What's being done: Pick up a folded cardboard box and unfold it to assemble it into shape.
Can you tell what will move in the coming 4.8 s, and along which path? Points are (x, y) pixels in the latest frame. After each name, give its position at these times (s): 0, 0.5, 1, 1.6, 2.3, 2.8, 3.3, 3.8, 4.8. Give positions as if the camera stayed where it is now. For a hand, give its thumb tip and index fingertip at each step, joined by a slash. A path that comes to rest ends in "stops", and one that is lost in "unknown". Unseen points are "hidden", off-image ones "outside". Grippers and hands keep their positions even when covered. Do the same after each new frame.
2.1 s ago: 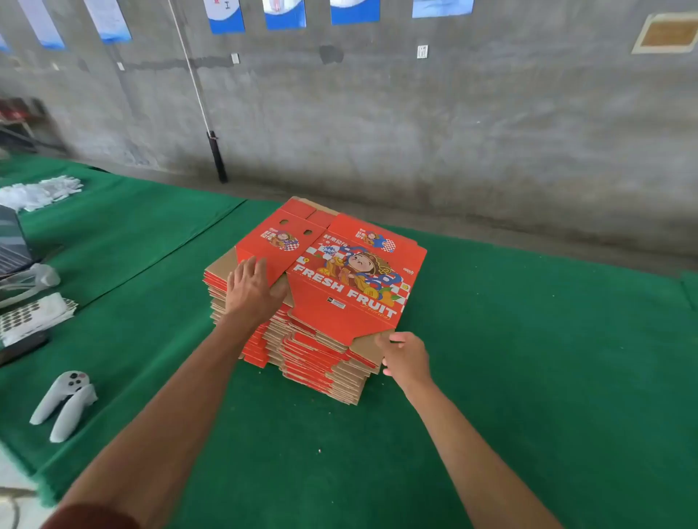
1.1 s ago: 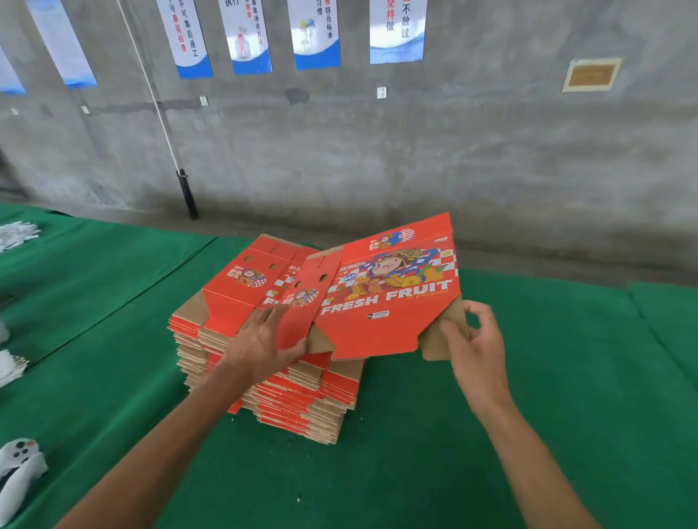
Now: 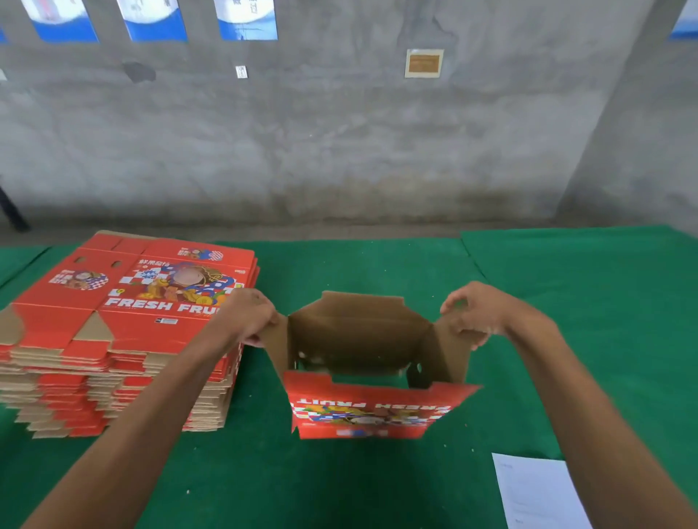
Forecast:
red fresh fruit cardboard box: (365, 371) (371, 405) (369, 408) (380, 411) (384, 407) (385, 416) (388, 413) (397, 415) (376, 344)
left hand: (271, 318)/(271, 315) (289, 365)/(302, 362) (299, 387)/(306, 362) (328, 372)/(308, 353) (347, 371)/(359, 349) (333, 367)/(346, 332) (366, 363)/(326, 334) (366, 363)/(334, 342) (301, 328)/(308, 333)
right hand: (459, 327)/(445, 317) (453, 330)/(440, 323) (456, 326)/(447, 319) (427, 338)/(431, 322) (412, 313)/(429, 316) (423, 354)/(409, 341) (400, 363)/(417, 334) (442, 330)/(453, 352) (431, 309)/(433, 302)

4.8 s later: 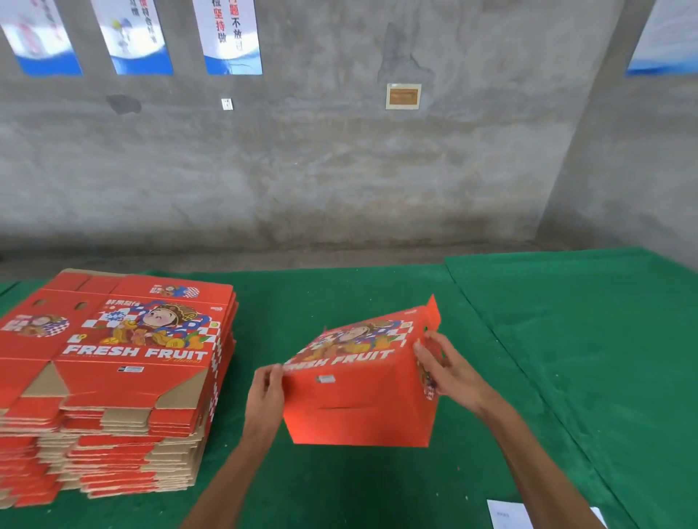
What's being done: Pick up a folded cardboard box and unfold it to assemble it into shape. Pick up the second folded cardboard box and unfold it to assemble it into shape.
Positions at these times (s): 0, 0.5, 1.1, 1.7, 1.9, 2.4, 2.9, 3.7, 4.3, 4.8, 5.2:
red fresh fruit cardboard box: (362, 376) (372, 354) (418, 297) (429, 273) (429, 290) stops
red fresh fruit cardboard box: (115, 336) (115, 336) (115, 336) (115, 336) (115, 336) (115, 336) (89, 339) (122, 309) (297, 337) (373, 427) (375, 433)
left hand: (280, 366)/(287, 370) (341, 372)/(348, 368) (393, 315)/(401, 313) (406, 287)/(417, 288) (399, 295)/(404, 301) (233, 344)/(232, 336) (20, 384)/outside outside (176, 290)/(175, 248) (274, 374)/(276, 368) (307, 393)/(314, 389)
right hand: (415, 345)/(418, 334) (367, 446)/(364, 395) (400, 385)/(410, 356) (419, 323)/(424, 305) (397, 313)/(401, 304) (249, 359)/(262, 346) (168, 391)/(189, 401) (203, 350)/(210, 334) (403, 265)/(400, 256) (447, 349)/(450, 329) (469, 360)/(485, 340)

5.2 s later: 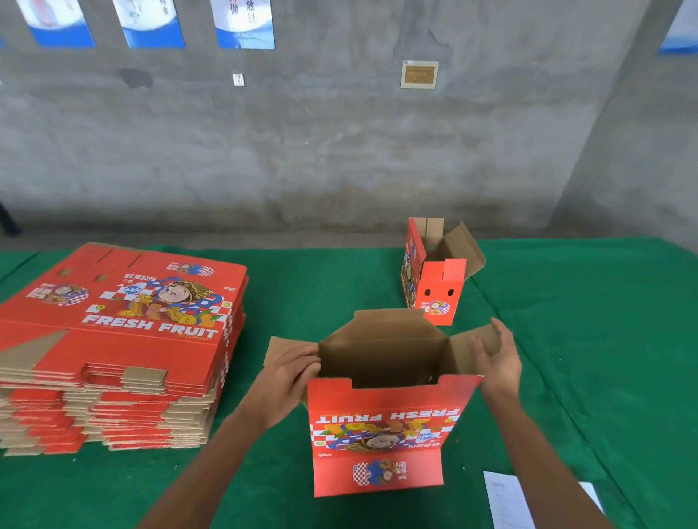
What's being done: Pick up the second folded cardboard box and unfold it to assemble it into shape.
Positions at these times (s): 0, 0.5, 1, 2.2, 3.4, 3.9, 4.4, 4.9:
red fresh fruit cardboard box: (380, 404) (378, 407) (390, 403) (396, 411) (398, 412) (392, 406) (385, 338) (371, 336)
left hand: (316, 364)/(322, 361) (313, 363)/(326, 357) (347, 366)/(314, 333) (350, 339)/(346, 327) (353, 343)/(328, 341) (328, 336)/(325, 352) (324, 337)/(321, 348) (341, 345)/(349, 335)
right hand: (474, 340)/(492, 321) (468, 357)/(467, 372) (459, 337)/(460, 319) (441, 337)/(422, 342) (461, 338)/(458, 378) (455, 352)/(453, 398) (416, 297)/(431, 277) (375, 390)/(362, 352)

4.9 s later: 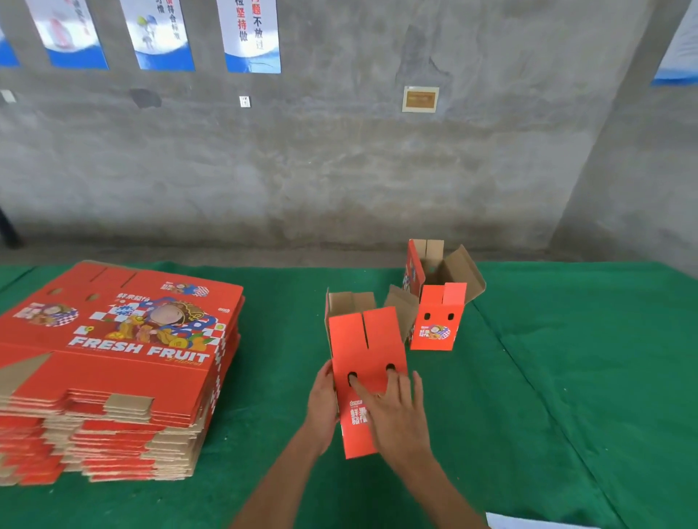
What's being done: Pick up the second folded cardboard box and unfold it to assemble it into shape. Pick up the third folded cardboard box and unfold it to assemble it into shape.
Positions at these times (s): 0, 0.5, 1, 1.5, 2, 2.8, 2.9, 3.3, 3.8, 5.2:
red fresh fruit cardboard box: (368, 365) (370, 352) (387, 303) (399, 294) (388, 289) stops
red fresh fruit cardboard box: (122, 330) (122, 330) (122, 330) (122, 330) (122, 330) (98, 328) (99, 329) (94, 319) (237, 303) (358, 435)
left hand: (336, 375)/(345, 363) (344, 371)/(356, 370) (361, 303)/(373, 311) (372, 300)/(380, 308) (219, 314)/(216, 307) (16, 362)/outside (14, 363)/outside (34, 362)/outside (166, 307)/(139, 334) (382, 348)/(390, 346)
right hand: (371, 424)/(358, 382) (360, 427)/(363, 391) (369, 344)/(374, 319) (382, 333)/(387, 312) (225, 335)/(233, 332) (111, 396)/(174, 353) (115, 392)/(168, 358) (183, 350)/(174, 333) (308, 280)/(295, 281) (380, 392)/(388, 424)

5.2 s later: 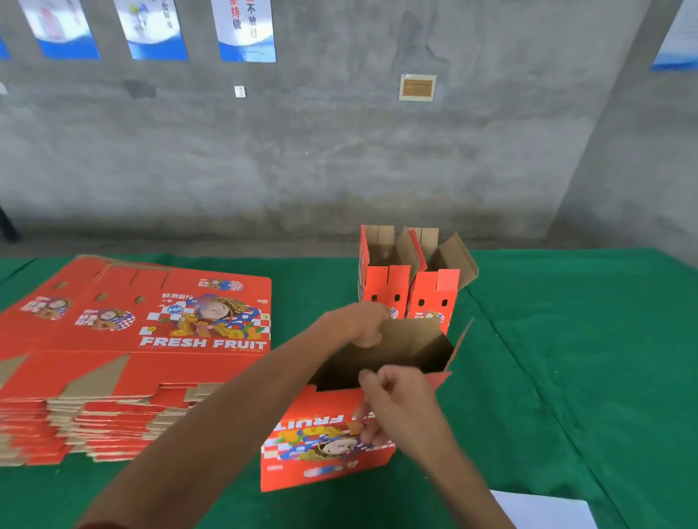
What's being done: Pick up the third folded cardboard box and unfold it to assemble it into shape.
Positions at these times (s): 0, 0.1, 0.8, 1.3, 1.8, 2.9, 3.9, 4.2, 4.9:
red fresh fruit cardboard box: (344, 409) (346, 399) (344, 409) (372, 414) (369, 419) (378, 410) (378, 415) (378, 420) (380, 425)
left hand: (370, 330)/(378, 328) (370, 335)/(373, 340) (343, 346)/(332, 331) (300, 337)/(297, 333) (306, 351)/(309, 349) (313, 369)/(331, 326) (348, 363)/(345, 320) (337, 353)/(353, 357) (358, 356)/(348, 345)
right hand: (365, 368)/(372, 397) (368, 345)/(391, 369) (385, 394)/(405, 388) (421, 388)/(464, 398) (419, 381)/(438, 376) (417, 360)/(416, 336) (430, 351)/(423, 340) (409, 362)/(408, 354) (443, 341)/(435, 376)

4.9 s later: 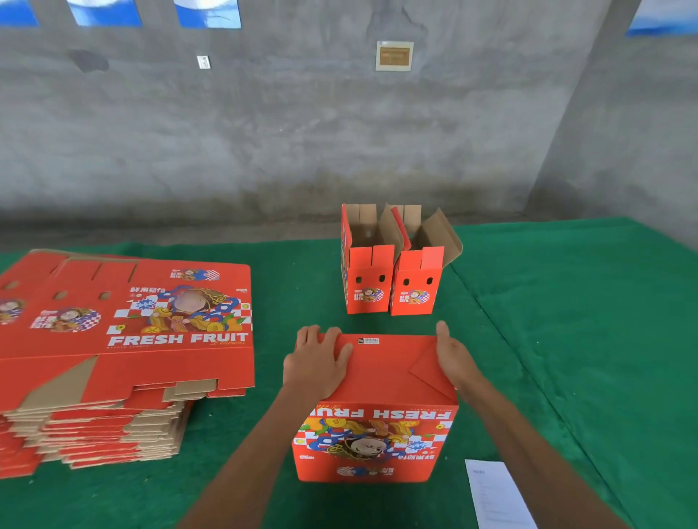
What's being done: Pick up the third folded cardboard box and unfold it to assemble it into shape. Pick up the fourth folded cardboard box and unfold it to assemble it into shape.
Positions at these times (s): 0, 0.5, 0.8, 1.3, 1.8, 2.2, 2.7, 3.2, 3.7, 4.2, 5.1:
red fresh fruit cardboard box: (373, 412) (363, 412) (344, 404) (351, 307) (297, 308) (308, 266) (320, 269) (285, 255) stops
red fresh fruit cardboard box: (133, 327) (133, 327) (133, 327) (133, 327) (133, 327) (133, 327) (133, 327) (127, 320) (188, 280) (368, 325) (331, 420)
left hand: (347, 342)/(337, 331) (332, 346)/(321, 335) (301, 347)/(293, 336) (249, 340)/(240, 313) (173, 329)/(147, 305) (177, 316)/(156, 294) (132, 319)/(78, 305) (66, 325)/(8, 336) (70, 341)/(92, 297) (257, 414)/(228, 435) (299, 399)/(296, 409)
right hand: (435, 322)/(427, 356) (421, 382)/(429, 419) (404, 365)/(404, 388) (351, 347)/(353, 307) (310, 369)/(296, 336) (308, 320)/(308, 291) (322, 308)/(322, 303) (239, 307)/(247, 332) (299, 253)/(291, 255) (459, 254)/(442, 267) (381, 314)/(379, 293)

